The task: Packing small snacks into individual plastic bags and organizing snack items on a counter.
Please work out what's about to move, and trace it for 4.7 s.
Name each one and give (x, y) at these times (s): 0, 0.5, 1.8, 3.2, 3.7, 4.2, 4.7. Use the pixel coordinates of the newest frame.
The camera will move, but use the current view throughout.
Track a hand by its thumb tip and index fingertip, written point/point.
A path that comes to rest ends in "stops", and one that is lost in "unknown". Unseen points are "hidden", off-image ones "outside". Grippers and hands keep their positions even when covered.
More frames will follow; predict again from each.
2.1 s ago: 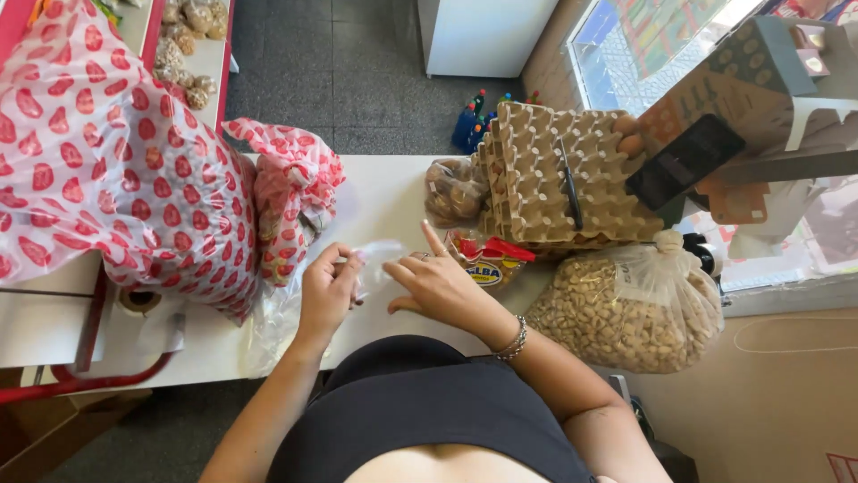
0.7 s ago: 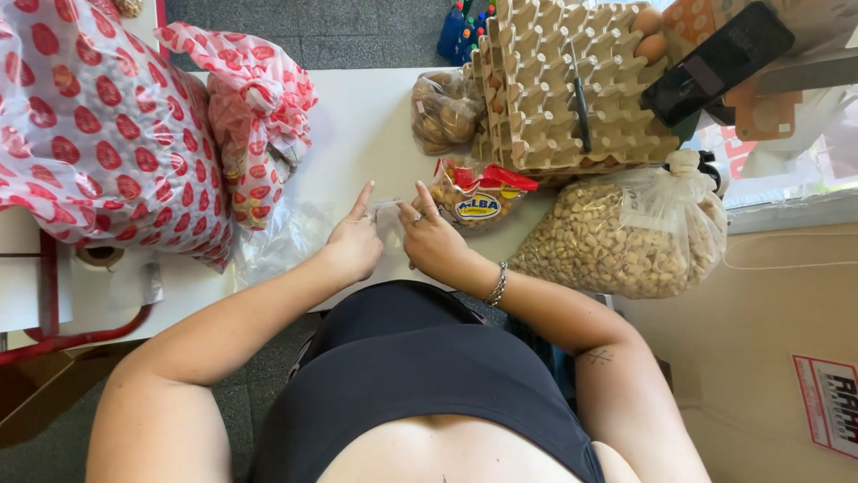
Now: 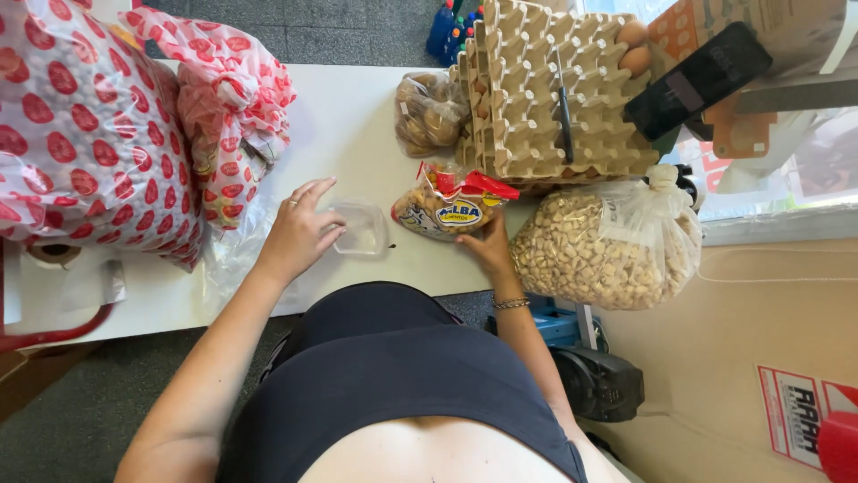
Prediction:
small clear plastic bag: (359, 228) (358, 233) (356, 229) (335, 234) stops
red and yellow Malba peanut packet: (449, 205) (443, 211) (395, 254) (377, 247) (411, 234) (387, 253) (382, 248)
left hand: (342, 230)/(340, 224) (341, 226)/(344, 218) (348, 242)/(356, 210) (318, 236)/(331, 206) stops
right hand: (447, 242)/(483, 201) (427, 242)/(450, 210) (417, 267)/(434, 230) (405, 255)/(417, 223) (434, 243)/(455, 237) (406, 241)/(421, 234) (403, 236)/(417, 229)

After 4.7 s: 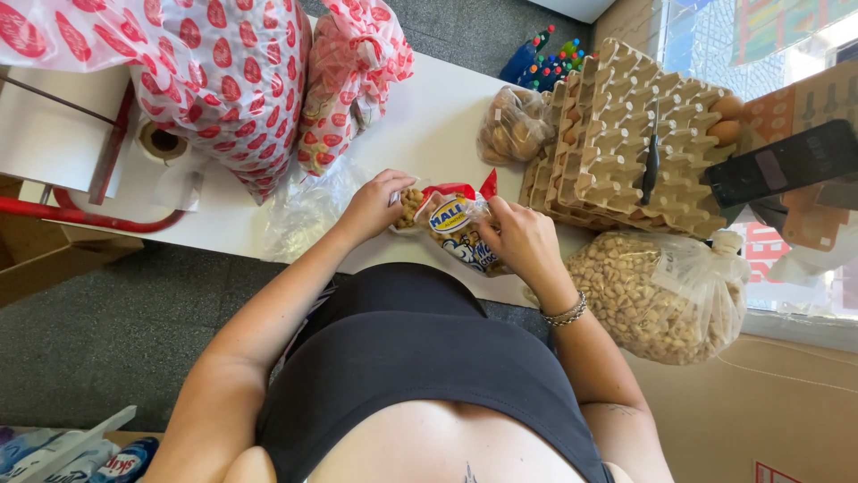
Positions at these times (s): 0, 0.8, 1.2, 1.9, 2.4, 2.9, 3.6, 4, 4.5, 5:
small clear plastic bag: (408, 207) (415, 205) (412, 203) (417, 208) (440, 219) (423, 231) (445, 259) (446, 234) (454, 234) (419, 231)
red and yellow Malba peanut packet: (461, 227) (495, 229) (519, 222) (543, 225) stops
left hand: (395, 206)/(414, 183) (396, 198)/(415, 175) (390, 194)/(410, 173) (392, 204)/(400, 202) (416, 221)/(409, 224) (402, 240)/(387, 242) (440, 234)/(438, 237) (438, 216)/(443, 206) (451, 211)/(450, 204) (427, 215)/(421, 214)
right hand: (480, 223)/(495, 220) (524, 233)/(525, 247) (550, 237)/(549, 234) (447, 220)/(434, 213) (470, 224)/(474, 229) (443, 252)/(451, 249) (444, 226)/(456, 227) (463, 206)/(455, 206) (455, 205)/(452, 186) (433, 225)/(427, 181)

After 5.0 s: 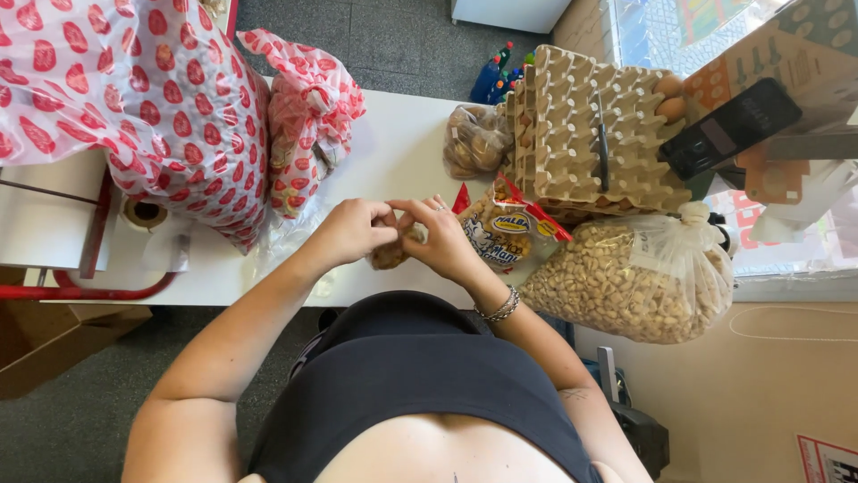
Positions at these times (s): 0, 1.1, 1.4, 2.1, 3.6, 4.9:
small clear plastic bag: (390, 250) (393, 213) (401, 227) (416, 206) (394, 243) (370, 170)
left hand: (396, 234)/(391, 234) (379, 202)/(374, 196) (410, 199)/(413, 211) (416, 188)/(424, 185) (388, 218)/(385, 216) (362, 236)/(358, 237)
right hand: (402, 242)/(388, 202) (412, 209)/(416, 213) (404, 210)/(406, 218) (431, 175)/(425, 177) (408, 228)/(421, 235) (379, 231)/(371, 231)

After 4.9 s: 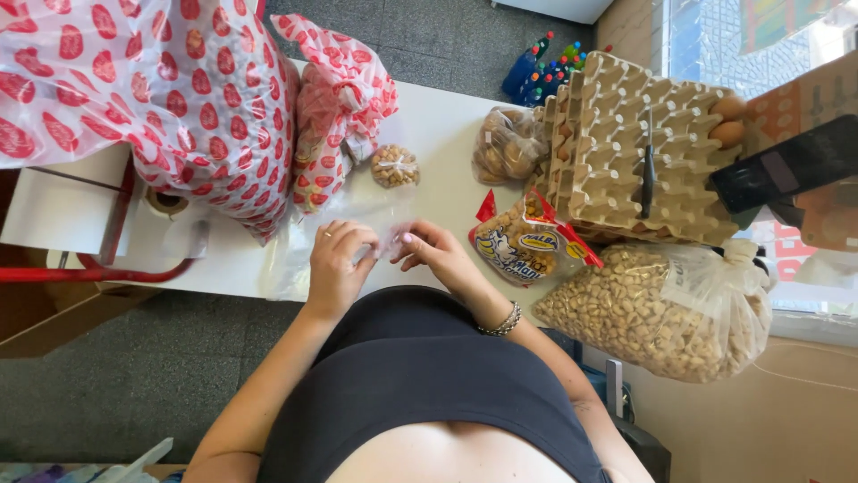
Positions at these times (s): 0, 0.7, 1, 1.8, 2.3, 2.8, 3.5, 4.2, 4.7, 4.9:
red and yellow Malba peanut packet: (527, 243) (527, 243) (527, 243) (527, 243) (527, 243) (527, 243) (530, 241) (524, 256) (501, 252) (493, 247)
small clear plastic bag: (385, 243) (419, 240) (407, 236) (442, 275) (453, 245) (456, 232) (430, 212) (435, 223) (444, 236) (444, 238)
left hand: (381, 243)/(377, 244) (402, 268)/(386, 239) (384, 235)/(372, 220) (431, 228)/(395, 256) (414, 283)/(412, 268) (422, 261)/(424, 248) (404, 246)/(405, 239) (416, 251)/(416, 244) (431, 262)/(435, 257) (432, 261)/(436, 257)
right hand: (399, 239)/(391, 238) (442, 231)/(456, 230) (440, 230)/(441, 219) (492, 216)/(481, 233) (462, 303)/(472, 273) (454, 294)/(451, 257) (511, 273)/(575, 261) (514, 277)/(549, 263) (518, 278)/(538, 242) (511, 274)/(533, 240)

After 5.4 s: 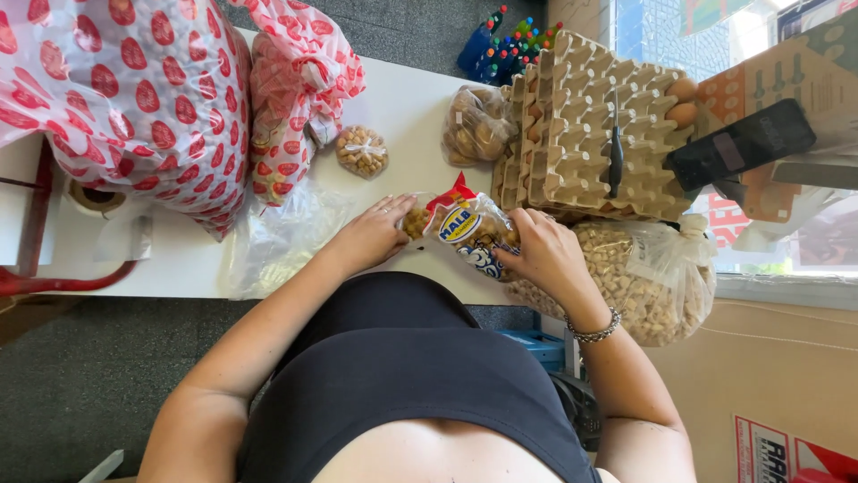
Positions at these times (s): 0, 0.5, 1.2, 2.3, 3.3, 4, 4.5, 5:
red and yellow Malba peanut packet: (473, 232) (468, 229) (472, 232) (511, 232) (534, 238) stops
small clear plastic bag: (416, 221) (412, 219) (412, 216) (415, 215) (410, 225) (391, 238) (399, 215) (415, 242)
left hand: (404, 246)/(408, 240) (400, 245)/(403, 238) (395, 244)/(400, 238) (394, 241)/(400, 232) (382, 230)/(380, 230) (373, 247)/(364, 259) (398, 206)/(405, 220) (416, 237)/(398, 232)
right hand: (494, 257)/(513, 223) (489, 251)/(508, 221) (489, 256)/(506, 226) (538, 246)/(558, 236) (450, 238)/(440, 236) (418, 246)/(425, 248) (404, 244)/(408, 242) (408, 226)/(412, 222)

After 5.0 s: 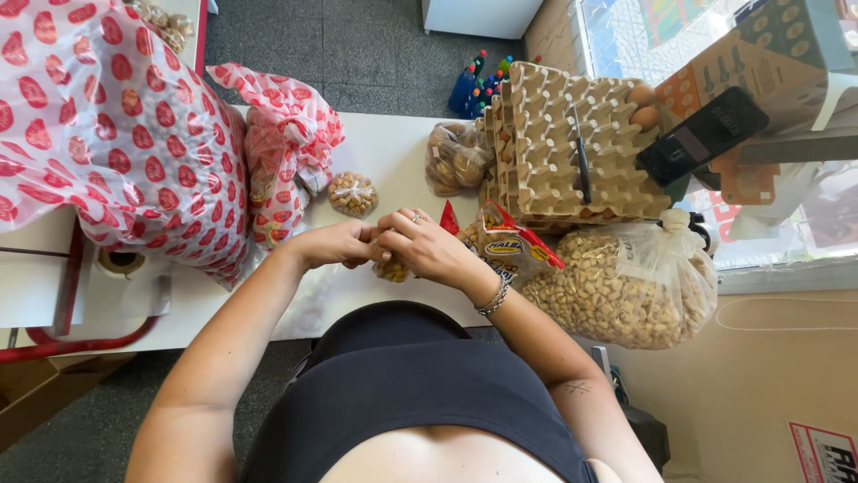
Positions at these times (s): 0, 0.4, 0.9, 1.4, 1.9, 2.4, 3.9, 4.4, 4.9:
small clear plastic bag: (391, 264) (387, 263) (390, 252) (381, 257) (393, 255) (396, 257) (392, 223) (385, 266) (394, 189)
left hand: (393, 259)/(376, 257) (383, 250)/(377, 240) (382, 235)/(380, 232) (376, 241)/(386, 239) (371, 241)/(373, 236) (402, 231)/(401, 228) (391, 240)/(395, 243) (363, 259)/(365, 253) (317, 266)/(312, 265)
right hand: (382, 249)/(386, 246) (397, 232)/(395, 229) (390, 239)/(387, 187) (391, 239)/(376, 221) (415, 230)/(410, 229) (402, 247)/(397, 248) (389, 249)/(403, 245) (397, 256)/(412, 262) (394, 209)/(405, 199)

